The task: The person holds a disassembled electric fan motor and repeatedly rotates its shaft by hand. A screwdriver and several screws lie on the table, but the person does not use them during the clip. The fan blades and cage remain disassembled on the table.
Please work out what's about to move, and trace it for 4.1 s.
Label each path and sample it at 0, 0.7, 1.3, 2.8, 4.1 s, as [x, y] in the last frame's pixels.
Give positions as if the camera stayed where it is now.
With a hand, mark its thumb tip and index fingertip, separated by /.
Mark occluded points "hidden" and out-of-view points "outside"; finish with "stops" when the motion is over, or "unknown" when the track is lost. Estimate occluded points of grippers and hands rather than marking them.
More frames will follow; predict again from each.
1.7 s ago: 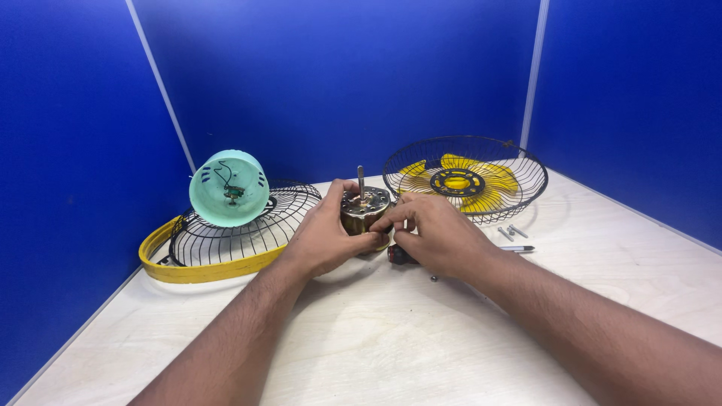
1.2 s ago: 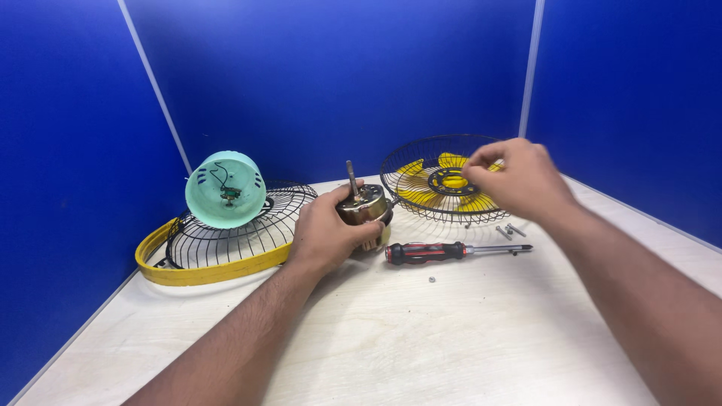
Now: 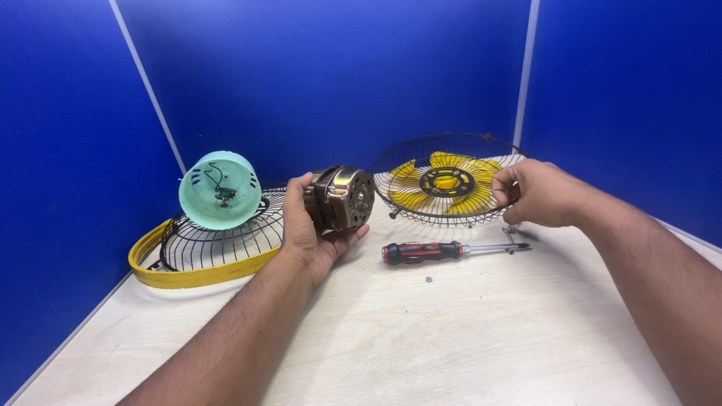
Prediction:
metal fan motor: [341, 200] [346, 201] [347, 203] [358, 207] [358, 205]
long silver screw: hidden hidden [509, 231] [391, 207] [374, 198]
left hand: [309, 171]/[344, 185] [315, 175]/[346, 186] [316, 178]/[347, 189] [334, 188]/[364, 197] [346, 189]/[346, 202]
right hand: [507, 221]/[513, 208] [514, 234]/[502, 225] [513, 231]/[512, 230] [401, 209]/[398, 199] [373, 200]/[377, 201]

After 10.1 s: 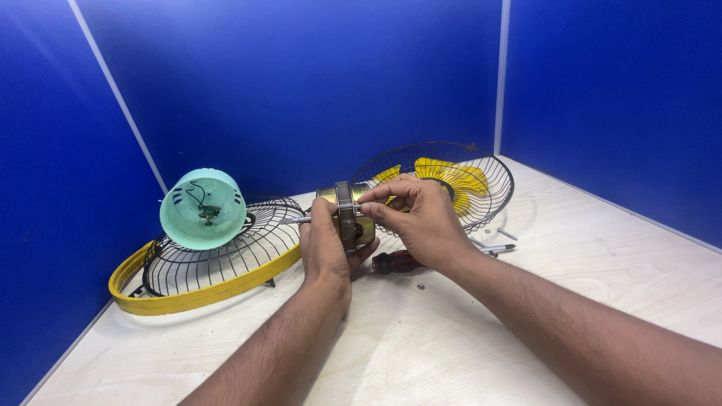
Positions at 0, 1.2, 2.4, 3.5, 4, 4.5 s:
left hand: [331, 203]/[337, 217] [323, 201]/[352, 211] [325, 203]/[331, 217] [326, 204]/[327, 216] [326, 204]/[323, 217] [323, 203]/[330, 211]
right hand: [368, 211]/[363, 207] [358, 215]/[355, 200] [364, 204]/[369, 206] [357, 214]/[360, 209] [359, 211]/[361, 212] [353, 217]/[356, 210]

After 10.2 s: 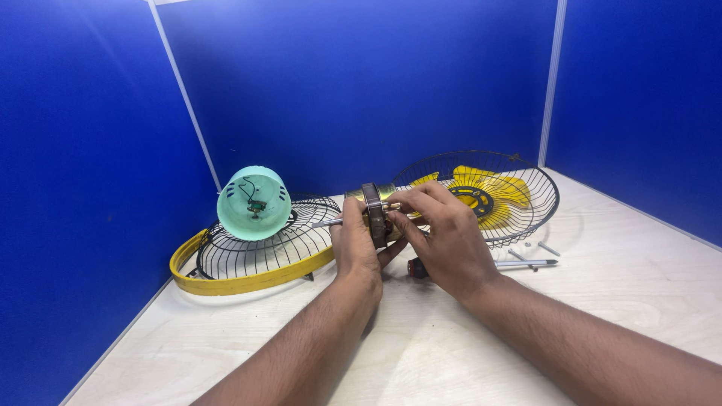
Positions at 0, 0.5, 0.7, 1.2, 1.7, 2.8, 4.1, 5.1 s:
right hand: [392, 216]/[390, 199] [393, 216]/[389, 189] [392, 216]/[393, 198] [394, 217]/[392, 183] [391, 215]/[389, 200] [392, 216]/[387, 194] [395, 213]/[390, 194] [393, 217]/[390, 201]

